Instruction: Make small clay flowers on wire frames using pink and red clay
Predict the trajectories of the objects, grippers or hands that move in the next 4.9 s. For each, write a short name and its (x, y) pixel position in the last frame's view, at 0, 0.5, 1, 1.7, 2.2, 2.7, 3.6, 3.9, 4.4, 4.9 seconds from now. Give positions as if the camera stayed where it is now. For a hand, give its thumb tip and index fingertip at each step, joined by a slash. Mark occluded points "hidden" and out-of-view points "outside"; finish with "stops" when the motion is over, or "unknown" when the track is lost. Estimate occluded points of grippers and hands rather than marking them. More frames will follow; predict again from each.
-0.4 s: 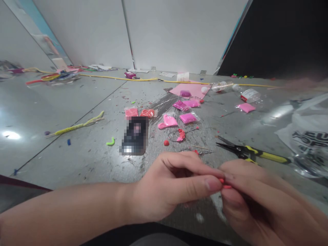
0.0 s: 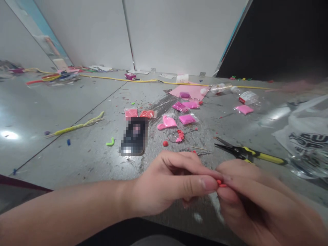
small red clay flower bud: (219, 182) (221, 181) (225, 185) (222, 194) (224, 197) (204, 190) hidden hidden hidden hidden
red clay ball: (166, 143) (166, 143) (166, 143) (166, 143) (166, 143) (166, 143) (166, 144) (166, 144) (180, 138) (196, 158)
left hand: (221, 190)/(222, 178) (215, 186)/(223, 180) (213, 188)/(232, 181) (223, 213)/(255, 197) (225, 208)/(242, 192) (204, 190)/(208, 190) (171, 162)/(170, 167) (166, 150)/(169, 151) (180, 146)/(180, 141) (198, 168)/(196, 156)
right hand: (213, 189)/(203, 186) (219, 183)/(210, 186) (219, 188)/(230, 203) (215, 194)/(232, 208) (223, 197)/(230, 200) (254, 153)/(235, 164) (230, 145)/(225, 157) (229, 147)/(225, 159) (207, 147)/(208, 142) (203, 163)/(200, 161)

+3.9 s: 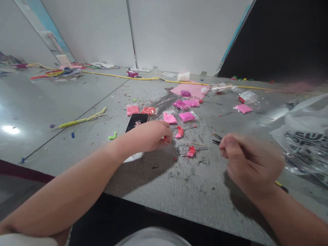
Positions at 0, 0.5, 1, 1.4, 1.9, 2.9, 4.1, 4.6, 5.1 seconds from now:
red clay ball: (166, 139) (178, 133) (191, 148) (194, 151) (168, 135) hidden hidden hidden hidden
red clay petal: hidden hidden hidden hidden hidden (192, 149) (193, 155) (201, 158) (211, 153)
left hand: (166, 144)/(168, 146) (179, 140)/(179, 135) (194, 157)/(193, 147) (198, 163)/(193, 154) (173, 139)/(176, 140) (193, 147)/(187, 154) (193, 156)/(190, 161) (195, 153)/(196, 158) (171, 157)/(177, 156)
right hand: (224, 139)/(220, 151) (204, 141)/(205, 136) (199, 154)/(197, 151) (197, 158)/(198, 163) (203, 146)/(203, 154) (198, 151)/(192, 150) (195, 157)/(193, 153) (195, 157)/(196, 149) (201, 151)/(206, 150)

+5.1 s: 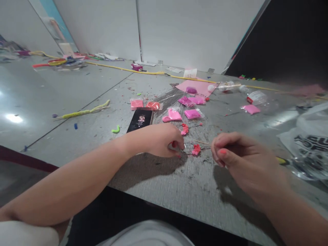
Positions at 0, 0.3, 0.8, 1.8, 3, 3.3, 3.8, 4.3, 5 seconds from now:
small red clay flower bud: hidden hidden (199, 146) (221, 160) (223, 161) (226, 165) (228, 175) (224, 173) (217, 162)
red clay petal: (223, 152) (222, 152) (229, 148) (226, 161) hidden hidden hidden hidden hidden
left hand: (176, 154)/(182, 153) (176, 155)/(179, 158) (194, 153)/(198, 157) (222, 164)/(232, 158) (224, 165)/(227, 163) (224, 169)/(232, 168) (230, 181)/(236, 181) (225, 182)/(220, 176) (217, 167)/(217, 165)
right hand: (212, 150)/(217, 148) (210, 151)/(216, 150) (218, 146)/(220, 146) (219, 158)/(210, 153) (217, 161)/(211, 157) (216, 164)/(216, 162) (217, 172)/(223, 177) (220, 170)/(227, 178) (220, 157)/(225, 168)

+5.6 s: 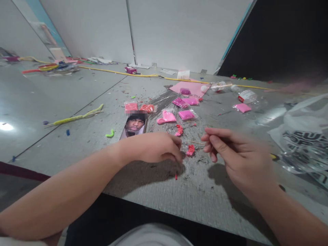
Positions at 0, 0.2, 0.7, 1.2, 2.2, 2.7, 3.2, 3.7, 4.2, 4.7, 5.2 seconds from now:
red clay ball: hidden (166, 143) (186, 140) (194, 148) (167, 136) stops
red clay petal: hidden hidden hidden hidden (196, 146) (198, 145) (199, 141) (198, 147) (195, 156) stops
left hand: (174, 158)/(182, 165) (170, 151)/(174, 145) (187, 143)/(189, 139) (197, 153)/(196, 145) (139, 118)/(128, 106) (148, 108)/(130, 102) (156, 134)/(159, 134) (196, 150)/(191, 154) (201, 158)/(193, 159) (202, 157)/(193, 158) (200, 159)/(193, 162)
right hand: (210, 136)/(204, 134) (210, 136)/(208, 140) (203, 143)/(201, 142) (198, 151)/(195, 152) (199, 146)/(200, 147) (200, 144)/(199, 145) (204, 143)/(201, 142) (203, 149)/(199, 146) (198, 156)/(195, 156) (200, 156)/(195, 154) (201, 158)/(196, 157)

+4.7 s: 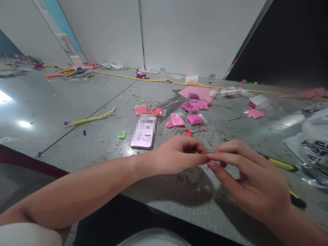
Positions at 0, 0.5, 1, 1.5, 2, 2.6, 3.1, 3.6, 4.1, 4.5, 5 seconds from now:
small red clay flower bud: (185, 181) (185, 181) (185, 181) (185, 181) (197, 177) (222, 167) (225, 172) (227, 172) (225, 172) (225, 174) (225, 179)
red clay petal: (209, 160) (210, 162) (216, 166) (223, 162) (223, 161) (233, 170) (230, 175) hidden hidden hidden hidden
left hand: (215, 162)/(205, 163) (213, 165)/(206, 167) (213, 165)/(208, 168) (179, 169)/(187, 173) (186, 178)/(186, 186) (221, 171)/(225, 170) (224, 175)/(235, 174) (226, 176)/(232, 175) (230, 178)/(227, 174) (226, 177)/(223, 172) (227, 182)/(229, 185)
right hand: (213, 162)/(208, 159) (214, 164)/(210, 163) (209, 164)/(209, 165) (215, 159)/(220, 167) (215, 158)/(222, 167) (229, 165)/(228, 162) (234, 168)/(224, 167) (233, 171)/(225, 167) (227, 171)/(221, 164) (229, 171)/(222, 169) (228, 180)/(229, 182)

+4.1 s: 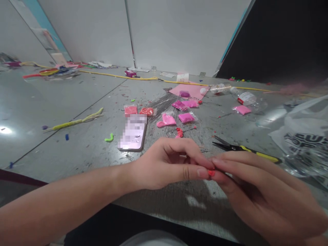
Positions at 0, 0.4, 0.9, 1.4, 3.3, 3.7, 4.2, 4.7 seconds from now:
small red clay flower bud: (211, 174) (210, 176) (211, 181) (211, 182) hidden hidden hidden hidden
left hand: (215, 180)/(212, 176) (211, 179)/(208, 175) (213, 185)/(214, 188) (214, 193)/(222, 190) unknown
right hand: (214, 171)/(207, 164) (215, 172)/(208, 170) (215, 182)/(215, 183) (205, 187)/(219, 187) (201, 147)/(202, 157) (201, 147)/(201, 155) (200, 150)/(197, 145) (208, 152)/(198, 149)

